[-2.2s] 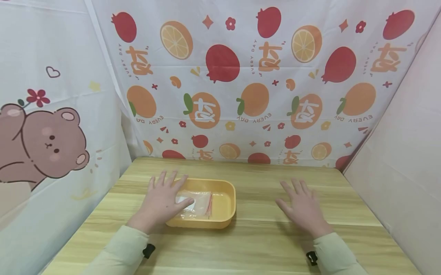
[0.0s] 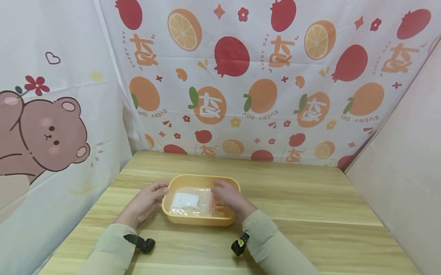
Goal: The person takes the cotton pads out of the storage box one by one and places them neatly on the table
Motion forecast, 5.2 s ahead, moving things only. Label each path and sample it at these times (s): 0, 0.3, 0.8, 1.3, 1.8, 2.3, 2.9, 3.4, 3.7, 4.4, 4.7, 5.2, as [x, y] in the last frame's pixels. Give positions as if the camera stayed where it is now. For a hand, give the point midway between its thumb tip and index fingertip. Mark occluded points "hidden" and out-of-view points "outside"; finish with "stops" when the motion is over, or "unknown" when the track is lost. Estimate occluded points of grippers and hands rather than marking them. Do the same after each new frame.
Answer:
clear zip bag with white cotton pad: [194, 201] [194, 201] [194, 200] [203, 198] [238, 188] [263, 186] [263, 204] [263, 207] stops
right hand: [200, 187] [198, 190] [199, 191] [199, 187] [224, 174] [246, 170] [241, 190] [240, 193] [241, 183] [214, 181] [205, 184] [200, 185]

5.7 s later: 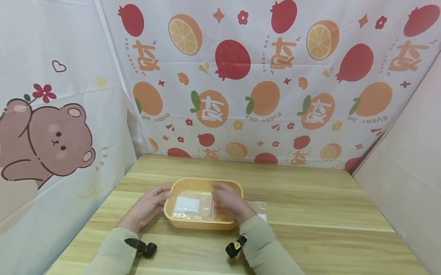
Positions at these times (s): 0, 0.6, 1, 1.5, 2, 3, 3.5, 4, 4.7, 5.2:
clear zip bag with white cotton pad: [195, 205] [194, 205] [196, 203] [206, 200] [237, 186] [290, 211] [283, 215] [281, 215] stops
right hand: [201, 188] [197, 205] [196, 214] [202, 200] [226, 177] [277, 200] [266, 204] [263, 201] [262, 201] [261, 195]

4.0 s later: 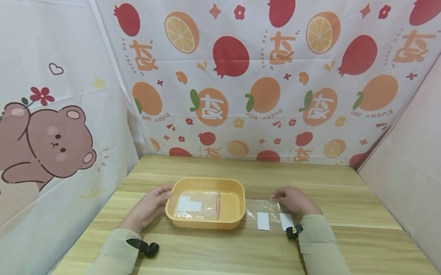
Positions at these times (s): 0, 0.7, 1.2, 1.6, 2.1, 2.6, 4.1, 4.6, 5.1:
right hand: [265, 200] [264, 199] [262, 193] [249, 186] [215, 191] [201, 191] [194, 193] [193, 207] [194, 208]

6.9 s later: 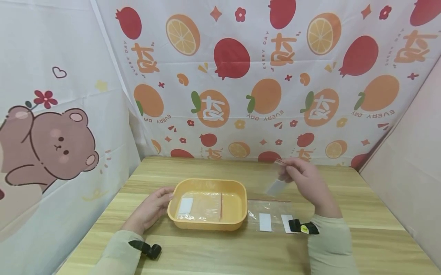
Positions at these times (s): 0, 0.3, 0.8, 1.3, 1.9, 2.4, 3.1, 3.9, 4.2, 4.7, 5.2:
clear zip bag with white cotton pad: [279, 179] [298, 192] [313, 213] [310, 214] [310, 215] stops
right hand: [271, 167] [284, 176] [298, 201] [295, 203] [294, 201] [296, 202] [292, 197] [265, 189] [250, 192] [220, 195] [208, 193]

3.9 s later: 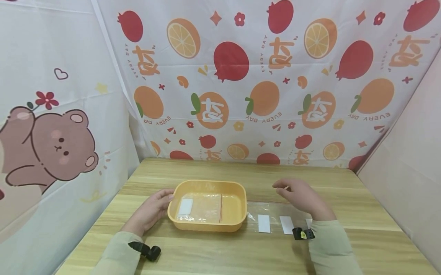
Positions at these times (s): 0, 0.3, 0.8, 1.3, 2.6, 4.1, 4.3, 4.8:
clear zip bag with white cotton pad: [199, 207] [199, 207] [199, 207] [199, 207] [197, 208] [270, 182] [282, 185] [312, 190]
right hand: [263, 190] [248, 193] [219, 196] [207, 194] [203, 201] [269, 166] [278, 168] [309, 173]

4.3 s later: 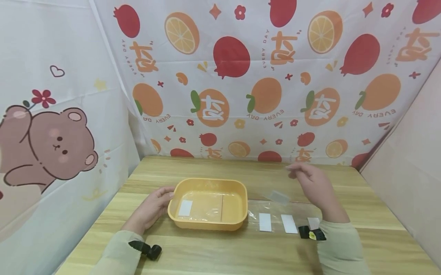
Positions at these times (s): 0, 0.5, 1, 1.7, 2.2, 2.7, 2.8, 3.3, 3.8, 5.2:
clear zip bag with white cotton pad: [283, 186] [315, 191] [339, 200] [340, 214] [343, 219] [338, 220] [337, 220] [336, 220] [335, 220] [342, 230]
right hand: [280, 169] [312, 173] [335, 187] [329, 198] [334, 203] unknown

